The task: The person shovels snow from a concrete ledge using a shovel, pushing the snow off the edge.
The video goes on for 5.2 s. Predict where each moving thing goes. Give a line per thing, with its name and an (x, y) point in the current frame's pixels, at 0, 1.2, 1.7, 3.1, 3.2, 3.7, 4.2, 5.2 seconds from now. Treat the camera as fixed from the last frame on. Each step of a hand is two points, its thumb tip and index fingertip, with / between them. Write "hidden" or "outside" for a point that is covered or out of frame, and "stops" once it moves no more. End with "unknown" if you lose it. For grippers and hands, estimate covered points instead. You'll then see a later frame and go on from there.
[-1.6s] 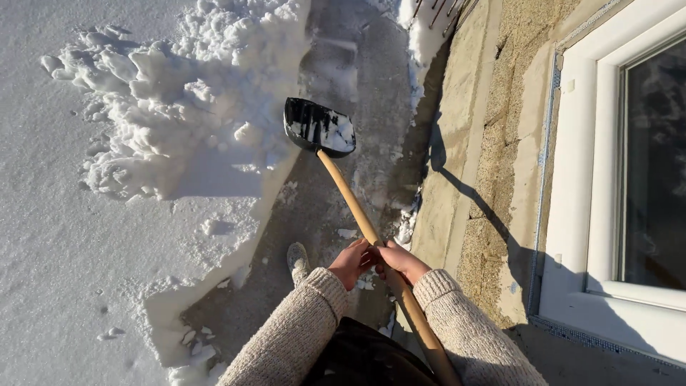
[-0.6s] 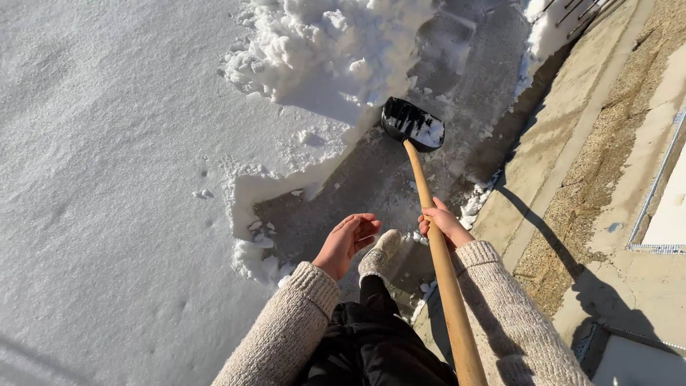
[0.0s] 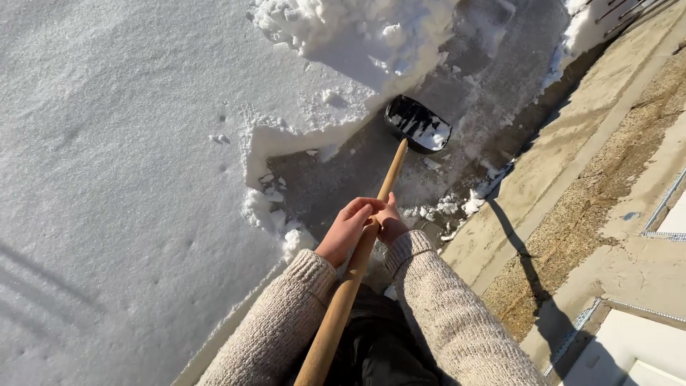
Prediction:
black snow shovel with wooden handle: (391, 178) (381, 173) (321, 214) (262, 249) (267, 243) (300, 208) (346, 165) (387, 130)
left hand: (370, 208)/(383, 202) (366, 250)/(357, 249) (286, 319)/(275, 316) (223, 328)/(224, 333) (231, 317)/(233, 324) (263, 271)/(267, 273) (309, 224)/(310, 227) (360, 172)/(358, 179)
right hand: (364, 210)/(392, 193) (362, 216)/(367, 224) (306, 251)/(308, 258) (242, 290)/(258, 290) (248, 280)/(265, 279) (283, 241)/(295, 241) (331, 197)/(334, 203) (361, 161)/(372, 169)

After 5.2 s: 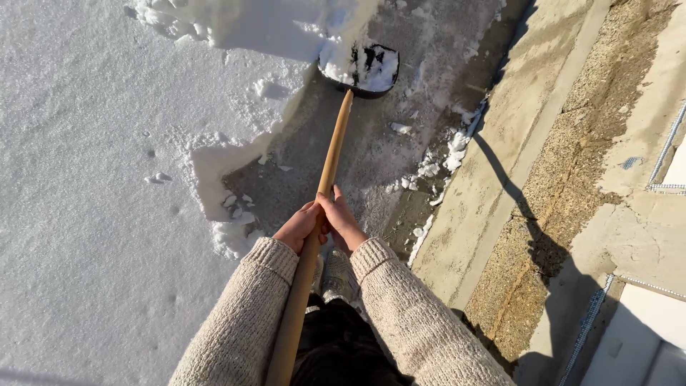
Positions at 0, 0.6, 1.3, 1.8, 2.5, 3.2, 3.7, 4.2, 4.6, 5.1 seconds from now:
black snow shovel with wooden handle: (337, 139) (361, 143) (372, 153) (388, 121) (465, 48) outside outside outside outside outside
left hand: (320, 202)/(322, 204) (367, 180)/(379, 185) (370, 209)/(377, 212) (371, 169)/(383, 172) (465, 122)/(456, 131) outside outside outside outside outside
right hand: (317, 189)/(335, 185) (353, 167)/(368, 158) (386, 257)/(400, 240) (396, 187)/(400, 195) (469, 147)/(471, 145) outside outside outside outside outside

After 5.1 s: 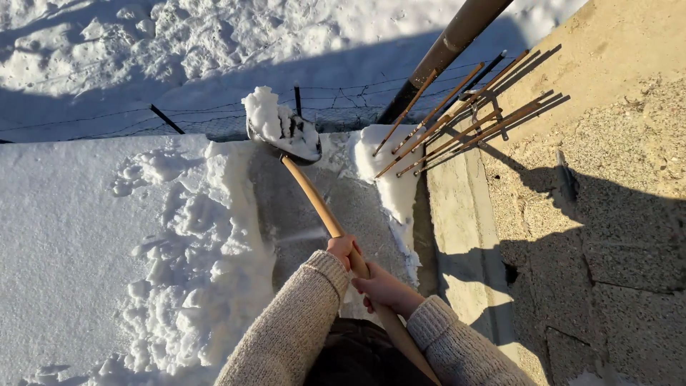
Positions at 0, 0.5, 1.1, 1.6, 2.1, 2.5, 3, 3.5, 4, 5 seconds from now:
black snow shovel with wooden handle: (309, 190) (292, 128) (293, 138) (305, 204) (327, 321) outside outside outside outside outside
left hand: (364, 244)/(359, 252) (335, 182)/(329, 189) (335, 187)/(330, 194) (362, 245)/(365, 255) (392, 355)/(398, 364) outside outside outside outside outside
right hand: (351, 283)/(359, 271) (337, 221)/(345, 224) (336, 222)/(340, 228) (365, 278)/(364, 289) outside outside outside outside outside outside

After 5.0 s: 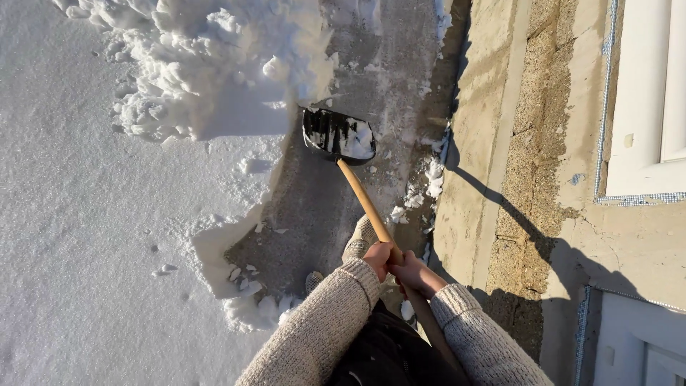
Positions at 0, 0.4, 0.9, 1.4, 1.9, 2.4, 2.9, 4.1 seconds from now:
black snow shovel with wooden handle: (358, 191) (347, 191) (352, 159) (358, 104) (359, 88) (355, 78) (368, 55) outside
left hand: (390, 242)/(390, 244) (379, 244)/(375, 242) (381, 214)/(370, 211) (385, 153)/(373, 154) (381, 136)/(378, 141) (370, 121)/(377, 132) (380, 107)/(392, 116) (413, 2)/(424, 22)
right hand: (387, 268)/(395, 261) (374, 269)/(379, 244) (377, 229)/(382, 205) (396, 163)/(386, 142) (385, 126)/(390, 131) (371, 123)/(378, 132) (389, 108)/(389, 111) outside

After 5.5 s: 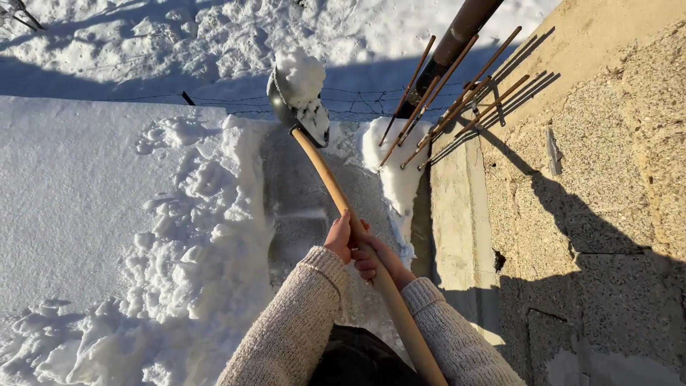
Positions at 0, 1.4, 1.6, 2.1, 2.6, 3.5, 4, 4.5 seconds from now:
black snow shovel with wooden handle: (324, 173) (337, 292) (340, 335) outside outside outside outside outside
left hand: (346, 211)/(348, 219) (362, 331)/(382, 336) (370, 373)/(388, 376) outside outside outside outside outside
right hand: (361, 234)/(354, 243) (387, 366)/(384, 379) outside outside outside outside outside outside

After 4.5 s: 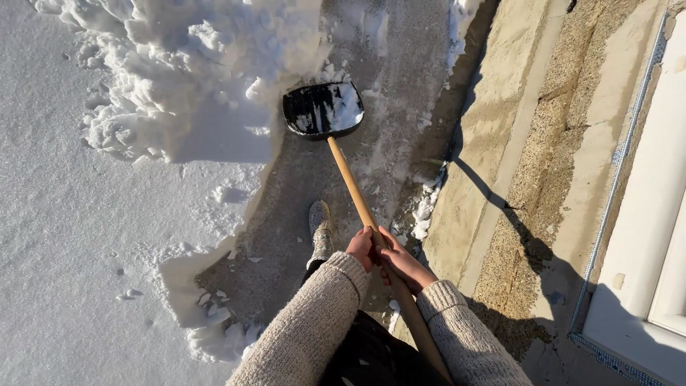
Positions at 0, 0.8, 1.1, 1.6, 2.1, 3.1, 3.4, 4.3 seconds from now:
black snow shovel with wooden handle: (347, 176) (344, 113) (345, 106) (359, 98) (409, 75) outside outside outside
left hand: (367, 226)/(366, 229) (362, 167)/(361, 173) (361, 163)/(362, 171) (372, 154)/(385, 163) (417, 135)/(432, 145) (451, 3)/(462, 15) outside outside
right hand: (378, 247)/(376, 223) (368, 169)/(371, 157) (364, 156)/(371, 150) (385, 152)/(391, 149) (447, 131)/(446, 130) outside outside outside

